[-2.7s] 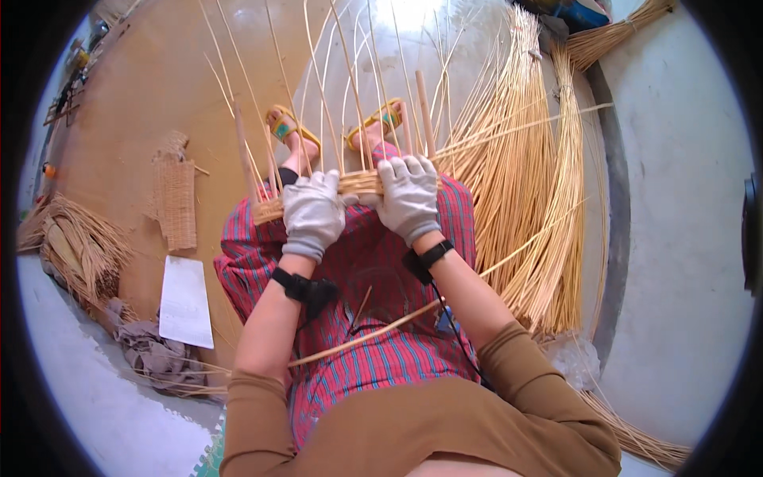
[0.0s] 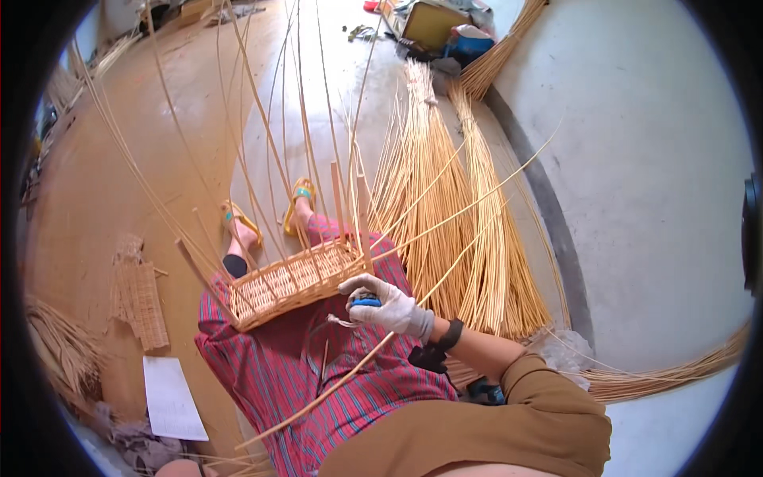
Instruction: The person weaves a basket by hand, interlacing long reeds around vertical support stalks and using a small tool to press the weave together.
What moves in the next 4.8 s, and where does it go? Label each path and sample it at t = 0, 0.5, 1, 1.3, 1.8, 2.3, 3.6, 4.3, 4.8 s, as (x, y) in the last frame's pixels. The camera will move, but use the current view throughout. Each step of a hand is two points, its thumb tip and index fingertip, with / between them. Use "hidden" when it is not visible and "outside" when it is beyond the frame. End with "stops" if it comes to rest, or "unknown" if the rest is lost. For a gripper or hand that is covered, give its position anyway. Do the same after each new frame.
blue tape measure: (365, 302) (369, 293) (356, 300) (320, 337) (382, 255) (374, 268) (301, 192) (379, 177) (382, 175)
right hand: (353, 309)/(345, 291) (354, 303)/(348, 288) (341, 315)/(330, 302) (313, 360)/(284, 302) (371, 255)/(373, 257) (366, 267)/(367, 268) (287, 199)/(299, 197) (373, 178)/(366, 170) (377, 174)/(368, 173)

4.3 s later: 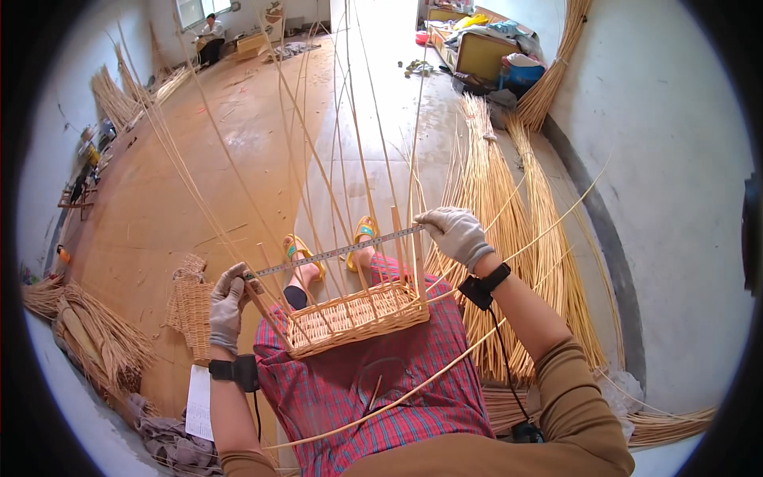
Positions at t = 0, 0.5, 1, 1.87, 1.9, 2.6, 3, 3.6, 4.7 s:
blue tape measure: (432, 225) (434, 223) (453, 213) (465, 205) (461, 207) (422, 222) (414, 217) (427, 315) (375, 350)
left hand: (237, 279)/(242, 267) (242, 278)/(247, 266) (299, 339)/(292, 321) (311, 341)/(309, 327) (312, 340)/(309, 327) (252, 263)/(253, 258) (252, 263)/(252, 259) (263, 327)/(260, 321) (413, 305)/(401, 269)
right hand: (426, 226)/(419, 218) (430, 222)/(422, 221) (452, 219)/(440, 213) (460, 212)/(446, 206) (458, 213)/(443, 208) (432, 220)/(413, 216) (427, 216)/(406, 213) (422, 332)/(419, 305) (438, 299)/(438, 286)

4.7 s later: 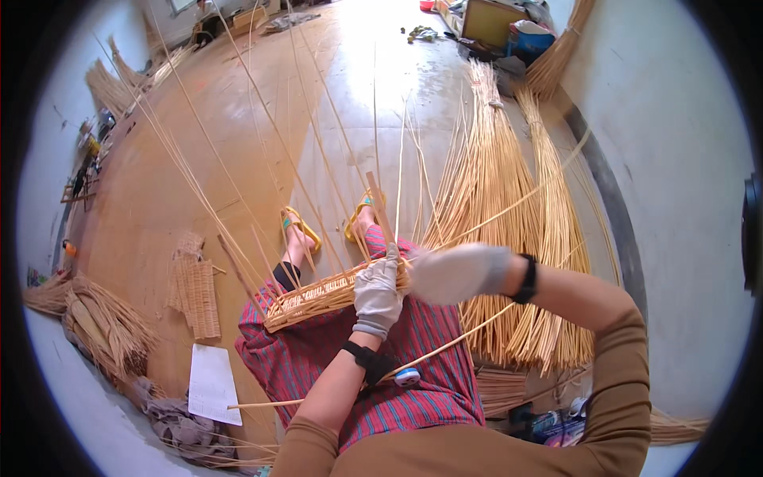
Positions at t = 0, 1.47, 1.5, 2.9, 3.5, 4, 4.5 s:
long pale reed: (459, 339) (459, 339) (459, 339) (459, 339) (459, 339) (481, 312) (446, 267)
left hand: (404, 285)/(390, 247) (274, 333)/(265, 319) (284, 340)/(278, 323) (325, 322)/(322, 301) (344, 328)/(348, 308) (394, 387)/(391, 379) (383, 353)/(385, 349)
right hand: (427, 283)/(426, 269) (398, 266)/(409, 258) (399, 266)/(411, 259) (378, 318)/(381, 284) (377, 324)/(379, 301) (499, 339)/(499, 335) (519, 324)/(525, 316)

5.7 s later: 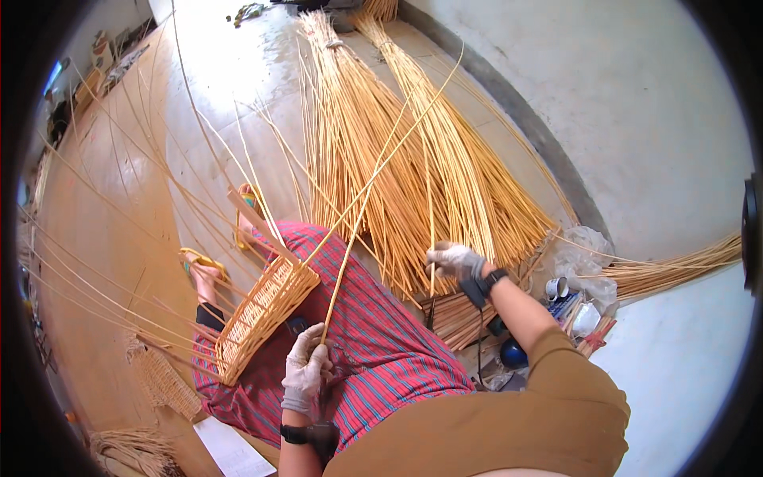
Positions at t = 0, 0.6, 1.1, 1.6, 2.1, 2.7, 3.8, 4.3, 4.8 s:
long pale reed: (356, 227) (361, 233) (397, 150) hidden hidden hidden hidden hidden hidden
long golden reed: (430, 209) (400, 231) (549, 94) (384, 64) (351, 214) (354, 222) (354, 224) (307, 232) (362, 224)
left hand: (323, 347)/(322, 327) (338, 398)/(340, 393) (413, 289)/(408, 265) (296, 344)/(307, 340) (240, 361)/(220, 353) (235, 365)/(211, 360) (251, 307)/(238, 300) (277, 297)/(282, 296) (280, 291)/(281, 297)
right hand: (427, 250)/(426, 253) (384, 299)/(381, 293) (468, 257)/(453, 237) (290, 304)/(279, 299) (292, 264)/(295, 261) (295, 268)/(303, 267) (299, 266)/(294, 265) (277, 255)/(267, 245) (313, 281)/(299, 259)

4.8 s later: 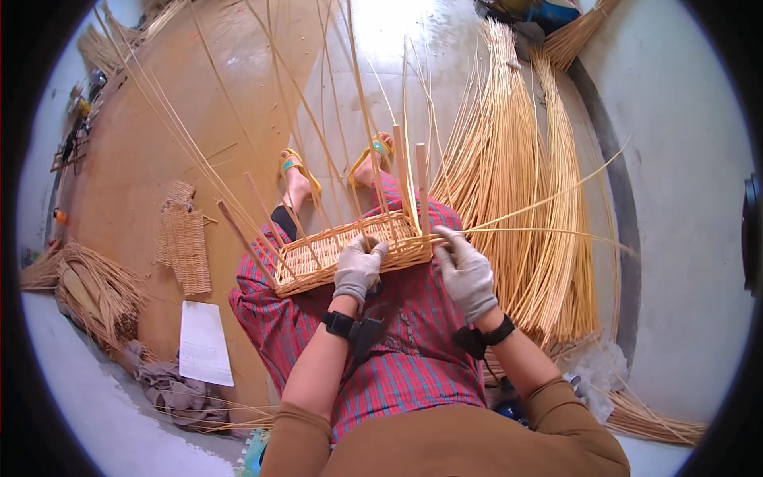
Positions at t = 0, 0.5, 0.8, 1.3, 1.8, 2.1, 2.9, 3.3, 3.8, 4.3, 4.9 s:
rectangular wicker basket with upright stalks: (351, 253) (344, 253) (343, 252) (348, 255) (353, 254) (350, 250) (354, 253) (354, 254) (376, 257) stops
long golden reed: (465, 231) (462, 230) (464, 220) (467, 225) (474, 231) (467, 228) (472, 217) (495, 209) (517, 196) stops
left hand: (384, 243)/(379, 249) (326, 289)/(314, 271) (316, 287)/(305, 267) (292, 281)/(270, 267) (298, 291)/(301, 277) (293, 285)/(291, 266) (281, 277)/(282, 272) (273, 275)/(265, 262) (369, 295)/(375, 284) (423, 321)/(421, 326) (420, 318)/(419, 323)
right hand: (432, 253)/(434, 228) (398, 257)/(397, 251) (362, 277)/(351, 241) (333, 278)/(336, 259) (319, 284)/(344, 266) (306, 277)/(334, 260) (362, 313)/(349, 285) (526, 282)/(532, 279) (529, 297)/(543, 287) (534, 300)/(539, 302) (562, 312)/(569, 310)

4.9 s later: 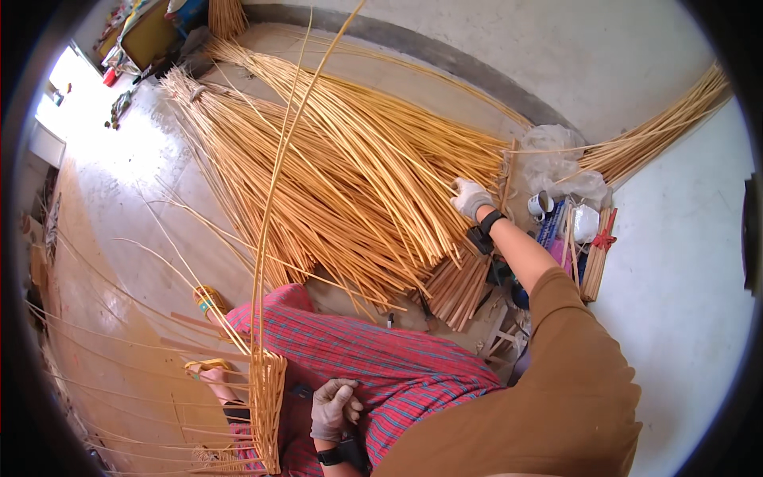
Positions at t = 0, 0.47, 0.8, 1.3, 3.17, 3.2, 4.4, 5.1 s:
right hand: (450, 196)/(454, 183) (441, 212)/(450, 193) (439, 215)/(449, 202) (435, 218)/(449, 202) (441, 207)/(447, 190) (440, 209)/(447, 189) (455, 212)/(458, 205) (452, 201)/(465, 207)

